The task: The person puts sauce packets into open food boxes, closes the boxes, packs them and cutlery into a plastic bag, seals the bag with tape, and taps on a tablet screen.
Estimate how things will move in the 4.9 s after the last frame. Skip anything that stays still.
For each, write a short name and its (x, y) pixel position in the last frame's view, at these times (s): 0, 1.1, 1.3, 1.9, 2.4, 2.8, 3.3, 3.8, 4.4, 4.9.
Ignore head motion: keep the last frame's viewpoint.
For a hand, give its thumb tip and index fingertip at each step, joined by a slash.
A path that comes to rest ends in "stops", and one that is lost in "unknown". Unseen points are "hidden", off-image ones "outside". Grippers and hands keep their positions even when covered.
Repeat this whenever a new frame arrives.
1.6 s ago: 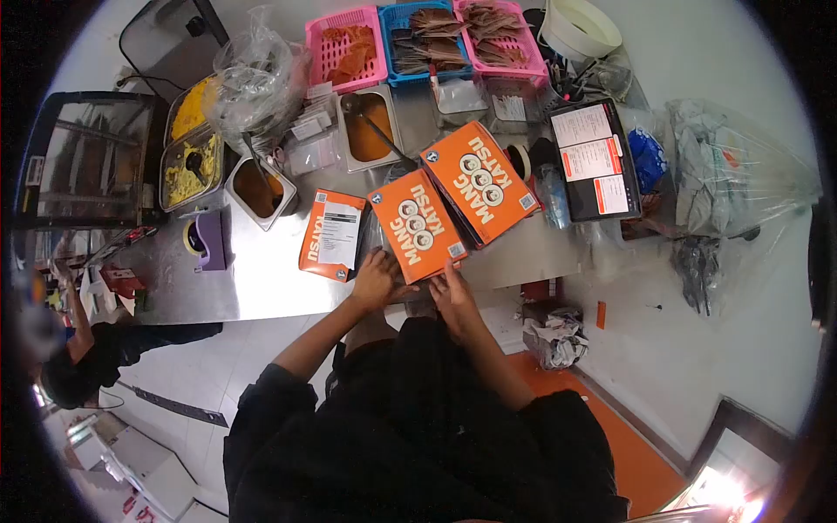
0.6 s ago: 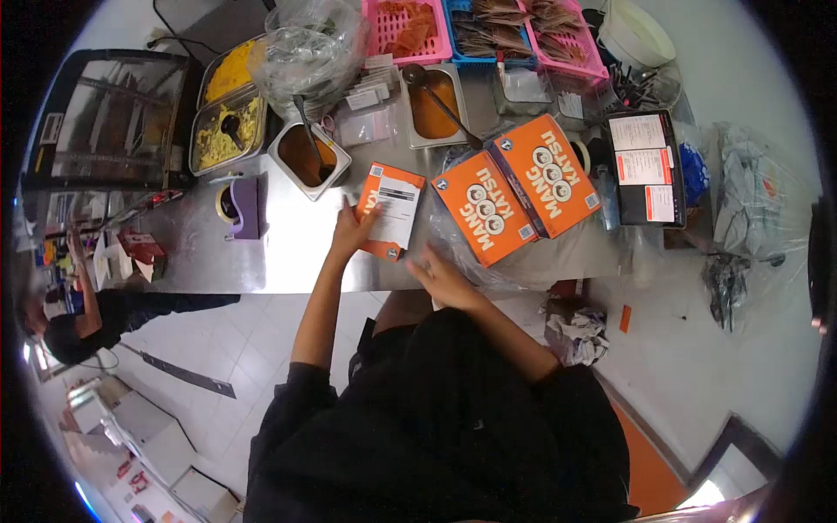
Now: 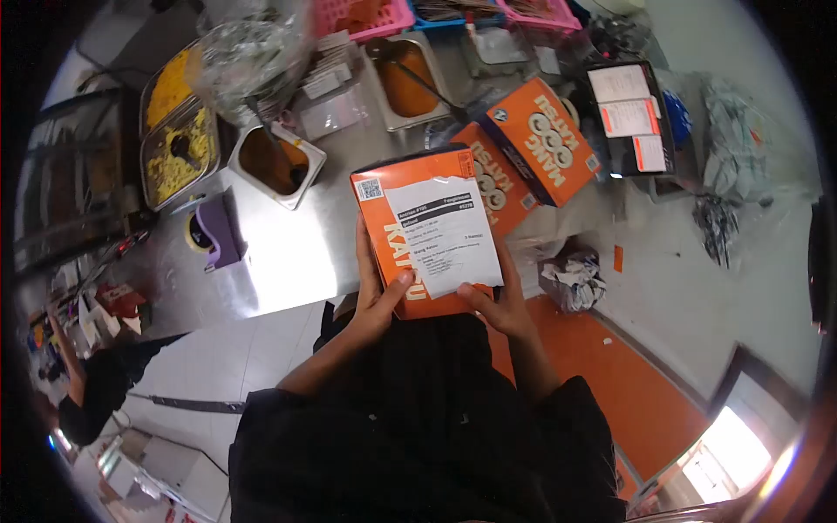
orange food box with receipt: (425, 233) (491, 171) (491, 171) (491, 171) (482, 162) (476, 182) (472, 191) (481, 204) stops
orange Mang Katsu food box: (544, 141) (544, 141) (544, 141) (538, 131) (545, 139) (551, 193) stops
clear plastic bag: (526, 235) (526, 228) (535, 217) (524, 215) (509, 202) (499, 199) (482, 185) (496, 164) (514, 172) (518, 188)
left hand: (406, 270)/(360, 217) (495, 275)/(492, 256) (489, 263)/(476, 249) (423, 195)/(419, 189) (402, 158)/(413, 152) (409, 156)/(420, 149) (400, 159)/(397, 162) (437, 135)/(427, 139) (462, 212)/(448, 198) (545, 227)/(507, 193)
right hand: (458, 286)/(478, 219) (561, 227)/(566, 209) (607, 184)/(604, 177) (507, 63)/(504, 86) (501, 95)/(497, 109) (516, 130)/(511, 151) (471, 125)/(457, 141) (480, 139)/(467, 139) (568, 144)/(552, 141) (557, 148)/(540, 145)

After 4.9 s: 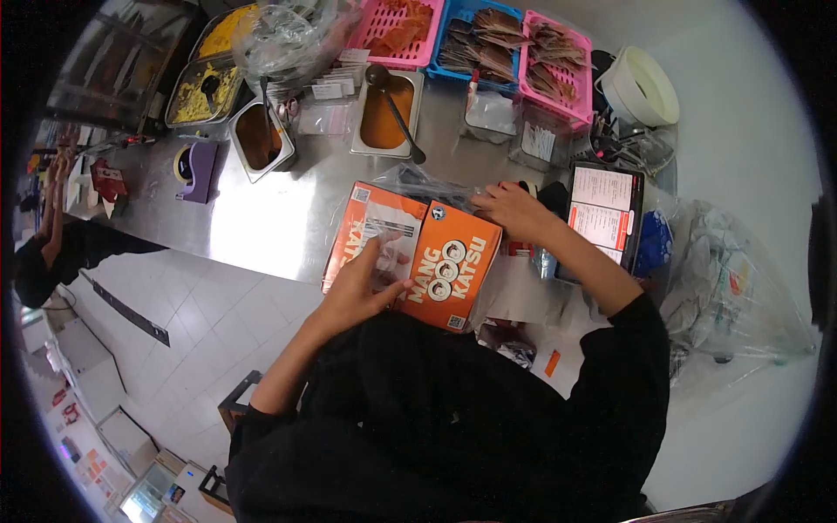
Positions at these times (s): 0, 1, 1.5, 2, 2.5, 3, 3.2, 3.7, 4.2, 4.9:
orange food box with receipt: (375, 242) (375, 242) (375, 242) (407, 299) (395, 263) (387, 246) stops
orange Mang Katsu food box: (447, 267) (447, 267) (447, 267) (506, 314) (488, 256) (477, 258) stops
clear plastic bag: (416, 242) (442, 249) (426, 300) (453, 384) (436, 272) (420, 270) (424, 263) (433, 285) (378, 376) (399, 292)
left hand: (413, 284)/(396, 240) (366, 253)/(371, 260) (361, 340)/(360, 352) (305, 345)/(348, 345) (311, 248)/(335, 244) (384, 268)/(404, 260) (374, 272)/(394, 257) (407, 307)/(416, 293) (385, 412)/(385, 359) (493, 380)/(510, 343)
right hand: (497, 226)/(482, 217) (549, 264)/(540, 257) (486, 369)/(486, 362) (587, 373)/(586, 365) (530, 254)/(523, 227) (507, 279)/(478, 277) (482, 282)/(454, 284) (459, 335)/(463, 326) (479, 402)/(497, 395) (428, 349)/(441, 326)

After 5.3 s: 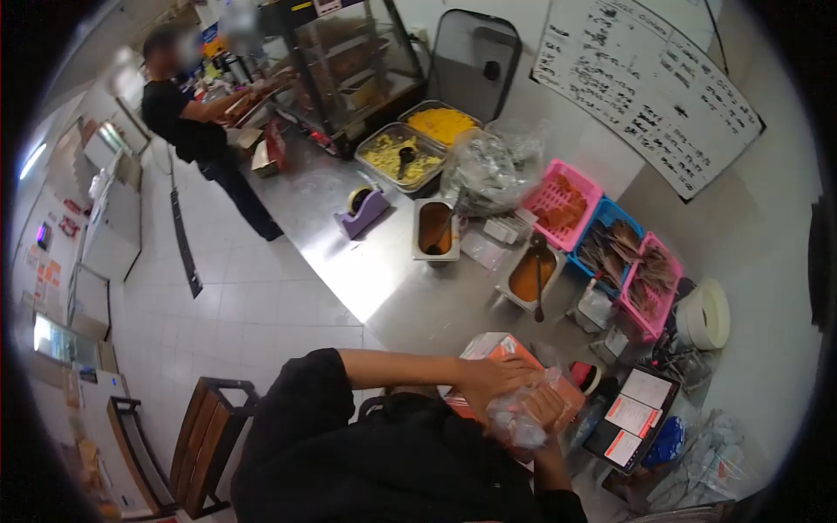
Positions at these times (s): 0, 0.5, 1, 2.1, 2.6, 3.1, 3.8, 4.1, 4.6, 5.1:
orange food box with receipt: (489, 356) (489, 356) (489, 356) (477, 361) (453, 348) (450, 331) (453, 320) (453, 325) (424, 316) (396, 302)
orange Mang Katsu food box: (552, 403) (552, 403) (552, 403) hidden (482, 405) (403, 303) (429, 267) (433, 269) (400, 260) (368, 252)
clear plastic bag: (517, 399) (522, 387) (522, 391) (513, 382) (485, 373) (424, 317) (427, 304) (425, 307) (412, 305) (399, 298)
small white tie: hidden hidden hidden hidden hidden hidden hidden (632, 330) (439, 288) (419, 290)
left hand: (492, 426)/(542, 377) (520, 411)/(540, 394) (516, 415)/(557, 383) (533, 406)/(550, 400) (486, 385)/(509, 350) (425, 330)/(428, 290) (416, 293)/(405, 278) (407, 301)/(407, 273) (402, 306)/(406, 296) (396, 305)/(407, 295)
right hand: (498, 411)/(512, 396) (515, 409)/(538, 368) (512, 396)/(523, 378) (491, 345)/(487, 343) (486, 322)/(486, 318) (439, 383)/(447, 381) (622, 334)/(623, 336) (630, 335)/(631, 334) (451, 293)/(452, 292) (421, 305)/(422, 296)

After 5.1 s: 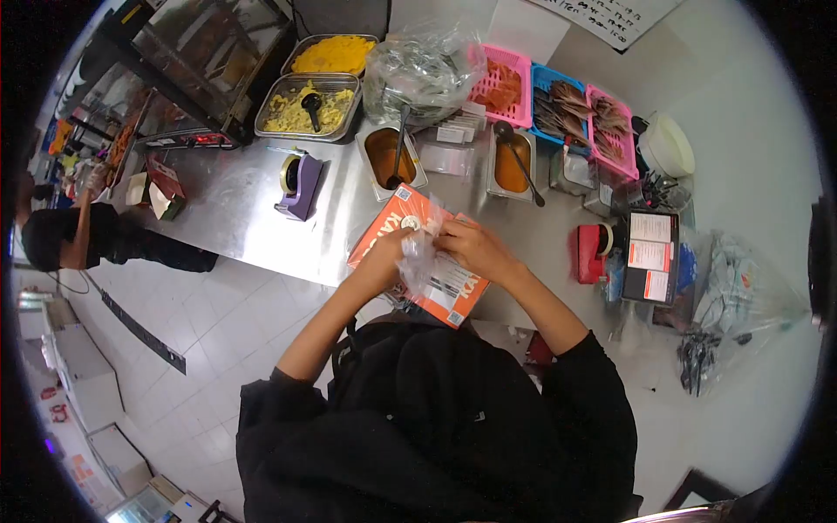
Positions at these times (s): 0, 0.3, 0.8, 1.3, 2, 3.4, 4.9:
orange food box with receipt: (447, 281) (447, 281) (447, 281) (447, 281) (447, 281) (454, 275) (555, 258)
orange Mang Katsu food box: (392, 229) (392, 229) (392, 229) (392, 229) (392, 229) (399, 266) (553, 293)
clear plastic bag: (418, 258) (428, 252) (428, 252) (427, 258) (432, 258) (411, 278) (507, 281)
small white tie: (434, 238) (435, 244) (435, 254) (436, 263) (434, 265) hidden hidden
piece of clear tape: hidden hidden hidden hidden hidden (610, 283) (583, 299)
left hand: (419, 266)/(426, 250) (421, 243)/(421, 241) (425, 243)/(421, 238) (418, 272)/(425, 260) (422, 279)/(428, 262) (381, 319)/(372, 302) (506, 313)/(517, 288)
right hand: (445, 251)/(441, 242) (428, 266)/(424, 257) (423, 270)/(417, 261) (443, 270)/(445, 266) (444, 273)/(442, 267) (618, 286)/(609, 285) (579, 295)/(586, 294)

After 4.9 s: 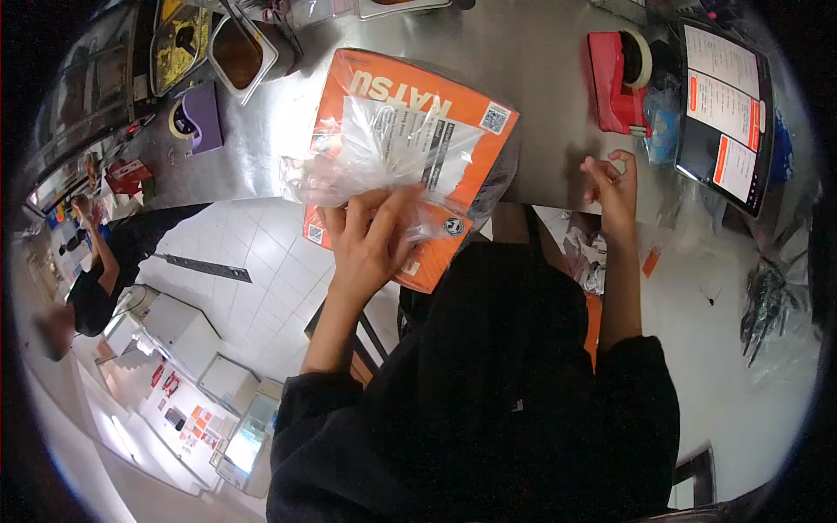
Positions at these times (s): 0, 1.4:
orange Mang Katsu food box: (390, 242) (377, 226)
piece of clear tape: (603, 166) (476, 147)
right hand: (593, 159)/(610, 155) (459, 148)/(529, 83)

